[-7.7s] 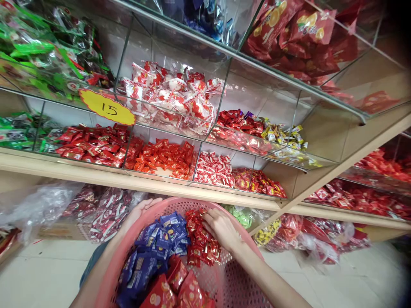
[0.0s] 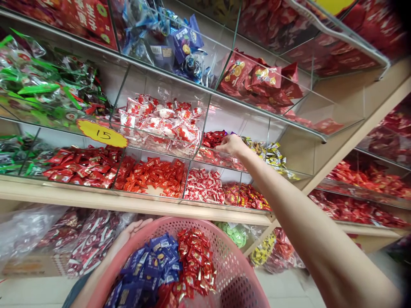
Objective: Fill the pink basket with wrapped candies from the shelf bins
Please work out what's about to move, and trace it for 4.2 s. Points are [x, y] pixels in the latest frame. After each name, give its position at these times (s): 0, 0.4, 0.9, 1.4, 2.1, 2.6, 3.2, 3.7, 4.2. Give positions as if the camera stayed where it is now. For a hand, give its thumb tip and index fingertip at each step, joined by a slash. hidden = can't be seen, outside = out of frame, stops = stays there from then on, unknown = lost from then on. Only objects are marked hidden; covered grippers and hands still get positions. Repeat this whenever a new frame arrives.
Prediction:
pink plastic basket: [180, 284] [179, 283] [180, 282] outside outside outside [178, 288] outside outside
small red wrapped candy: hidden hidden hidden [245, 147] [184, 279] hidden hidden hidden hidden
small red wrapped candy: hidden hidden hidden hidden hidden hidden [233, 152] [238, 148] [193, 260]
right hand: [215, 149]/[221, 148] [219, 149]/[224, 149] [222, 151]/[227, 150] [246, 144]/[254, 147] [186, 287]/[188, 283] [185, 278]/[188, 279] [229, 154]/[239, 153] [237, 145]/[249, 146] [195, 266]/[198, 267]

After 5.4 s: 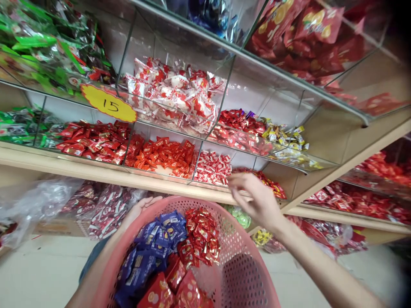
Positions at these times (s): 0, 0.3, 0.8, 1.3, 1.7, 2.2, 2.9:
pink plastic basket: [187, 272] [185, 259] [185, 257] [185, 259] [185, 281] stops
small red wrapped candy: hidden hidden hidden [253, 131] [262, 150] [212, 261] [199, 267]
right hand: [235, 191]/[229, 189] [267, 123]/[267, 120] [243, 148]/[258, 147] [254, 137]/[255, 134] [270, 155]/[269, 155] [215, 262]/[216, 263] [200, 266]/[203, 264]

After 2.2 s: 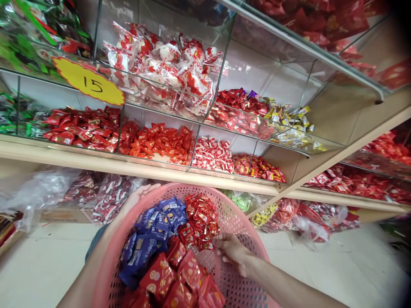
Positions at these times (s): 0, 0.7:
small red wrapped candy: [211, 242] [199, 247]
right hand: [214, 243]/[215, 244] [200, 246]/[202, 245]

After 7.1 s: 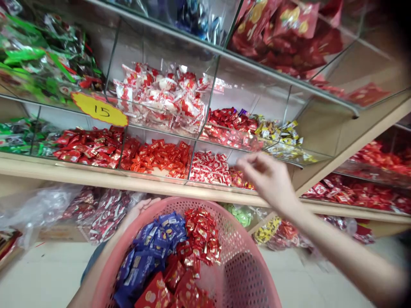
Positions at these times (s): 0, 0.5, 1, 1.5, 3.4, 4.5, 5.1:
small red wrapped candy: hidden hidden hidden [235, 112] [196, 245] hidden hidden
right hand: [239, 165]/[239, 168] [219, 137]/[223, 135] unknown

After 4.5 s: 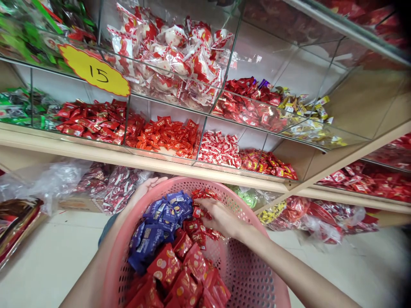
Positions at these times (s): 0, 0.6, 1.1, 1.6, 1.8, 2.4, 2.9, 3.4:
right hand: [206, 219]/[193, 200] [200, 224]/[187, 207] [203, 214]/[190, 197] [233, 95]/[234, 94] [222, 100]/[226, 102] [221, 105]/[230, 109] [241, 101]/[245, 100] [242, 95]/[242, 91]

